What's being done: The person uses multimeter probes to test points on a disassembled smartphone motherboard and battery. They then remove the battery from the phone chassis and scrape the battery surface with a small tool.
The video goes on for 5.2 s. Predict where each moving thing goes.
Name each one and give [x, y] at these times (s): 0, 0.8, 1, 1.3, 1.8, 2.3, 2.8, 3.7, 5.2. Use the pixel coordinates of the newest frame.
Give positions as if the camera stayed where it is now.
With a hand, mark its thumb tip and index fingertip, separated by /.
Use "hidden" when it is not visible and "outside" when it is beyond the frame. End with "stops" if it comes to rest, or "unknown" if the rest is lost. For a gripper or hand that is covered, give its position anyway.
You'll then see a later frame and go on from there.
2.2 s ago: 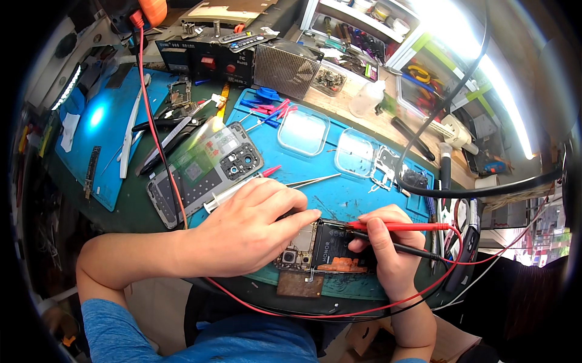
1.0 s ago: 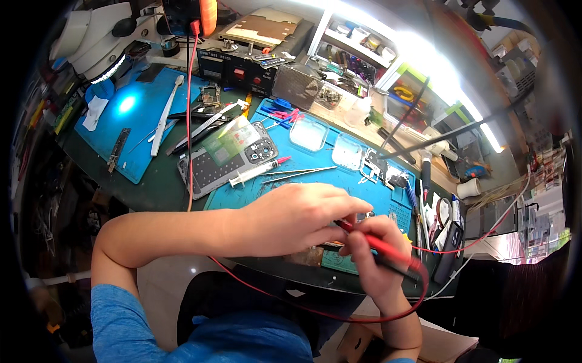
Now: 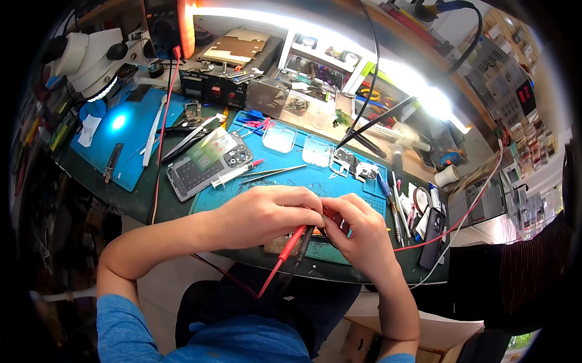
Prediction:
red multimeter probe: [292, 243] [337, 226] [351, 213] [278, 186] [248, 204] [247, 206] [246, 207] [265, 208] [249, 204]
black multimeter probe: [305, 242] [347, 222] [348, 219] [349, 215] [337, 223] [336, 224] [334, 224] [345, 224] [347, 222]
left hand: [301, 230]/[316, 225] [317, 218]/[322, 208] [323, 213]/[327, 201] [291, 190]/[299, 179] [273, 208]/[283, 195] [274, 209]/[282, 197] [273, 210]/[283, 196] [284, 211]/[293, 199] [274, 210]/[282, 195]
right hand: [323, 220]/[324, 205] [352, 226]/[369, 189] [341, 217]/[345, 195] [330, 207]/[330, 201] [311, 208]/[307, 207] [309, 208]/[305, 204] [307, 208]/[304, 204] [319, 208]/[313, 206] [323, 206]/[316, 210]

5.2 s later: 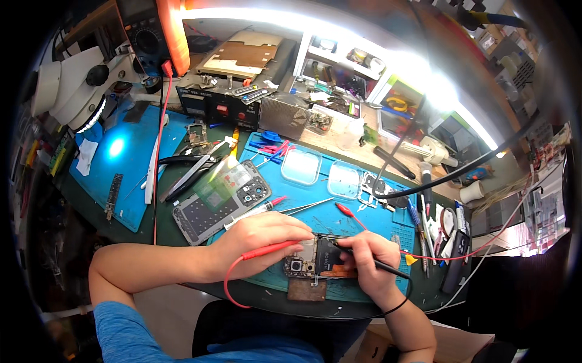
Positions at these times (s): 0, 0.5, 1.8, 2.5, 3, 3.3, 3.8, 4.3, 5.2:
red multimeter probe: [270, 248] [377, 294] [321, 203] [332, 228] [365, 246] [401, 276] [405, 273] [399, 267] [375, 250]
black multimeter probe: [376, 262] [385, 318] [362, 267] [362, 275] [439, 265] [420, 253] [414, 264] [403, 247] [378, 227]
red alligator clip with lead: [344, 210] [344, 210] [358, 241] [357, 236] [361, 250] hidden hidden hidden hidden
left hand: [299, 253]/[307, 237] [342, 277]/[353, 258] [339, 223]/[346, 212] [347, 251]/[348, 239] [355, 267]/[350, 254] [374, 287]/[379, 271] [365, 277]/[372, 261] [343, 259]/[356, 240] [288, 274]/[310, 235]
right hand: [352, 245]/[343, 249] [358, 292]/[363, 279] [360, 253]/[369, 247] [363, 254]/[370, 244] [416, 241]/[409, 249] [382, 257]/[380, 245] [404, 251]/[390, 242] [381, 239]/[367, 230] [352, 228]/[348, 227]

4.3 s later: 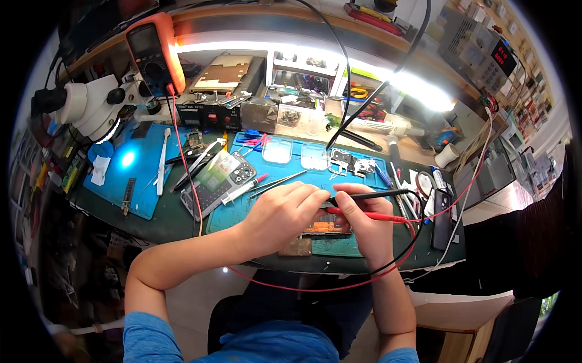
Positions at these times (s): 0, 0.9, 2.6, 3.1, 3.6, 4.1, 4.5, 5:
red multimeter probe: [370, 215] [346, 206] [337, 211] stops
black multimeter probe: [368, 196] [346, 186] [337, 194] stops
left hand: [320, 216]/[325, 195] [278, 240]/[291, 203] unknown
right hand: [345, 191]/[335, 189] [323, 189]/[320, 191] [309, 196]/[309, 198] unknown

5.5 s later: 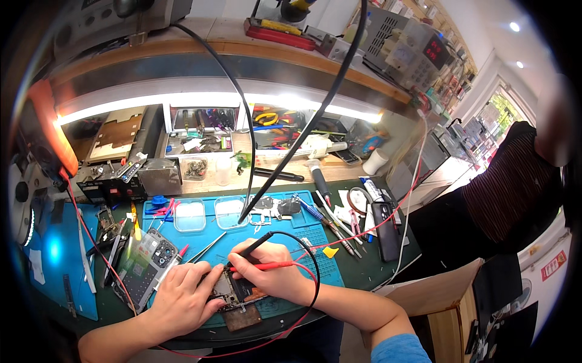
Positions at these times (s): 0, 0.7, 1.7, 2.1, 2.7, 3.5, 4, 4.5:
left hand: [222, 306]/[219, 269] [221, 302]/[220, 268] [223, 301]/[221, 269] [222, 301]/[222, 267] [194, 280]/[204, 260] [181, 275]/[190, 263] stops

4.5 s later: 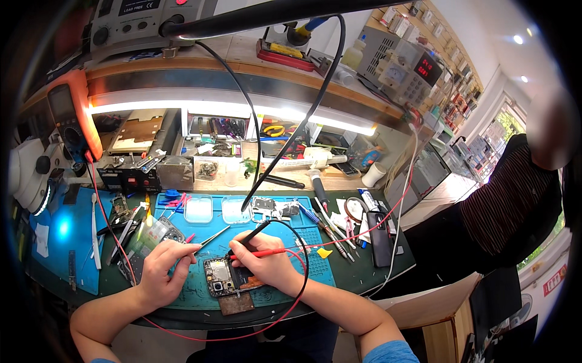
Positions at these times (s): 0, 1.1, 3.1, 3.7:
red multimeter probe: [262, 253] [260, 253] [269, 253] [278, 250]
black multimeter probe: [252, 234] [251, 234] [259, 235] [270, 232]
right hand: [232, 247]/[231, 246] [231, 247]/[231, 246] [237, 244]/[238, 245] [253, 240]/[248, 241]

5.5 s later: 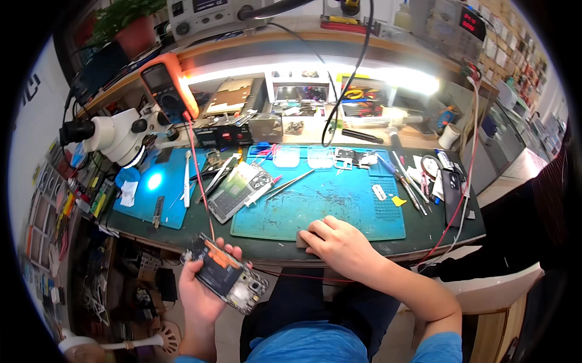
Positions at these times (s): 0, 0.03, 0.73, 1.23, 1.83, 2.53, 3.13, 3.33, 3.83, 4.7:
opened smartphone with exposed motherboard and battery: [225, 273] [230, 276] [303, 254] [302, 254] [304, 260] [322, 229] [323, 234] [310, 231] [291, 218] [288, 221]
small brown rectangular block: [302, 240] [302, 241] [403, 207] stops
left hand: [201, 261]/[219, 239] [204, 266]/[224, 243] [277, 240]/[311, 223] [280, 242]/[313, 223] [282, 231]/[318, 229] [285, 280]/[281, 213] [301, 245]/[311, 226] [285, 237]/[314, 222] [276, 230]/[305, 202] [286, 250]/[303, 203]
right hand: [310, 255]/[306, 232] [312, 254]/[307, 234] [321, 257]/[324, 242] [317, 254]/[327, 249] [326, 242]/[335, 239] [347, 232]/[349, 212] [340, 242]/[341, 202] [329, 233]/[330, 206] [302, 258]/[309, 243] [301, 261]/[309, 257]

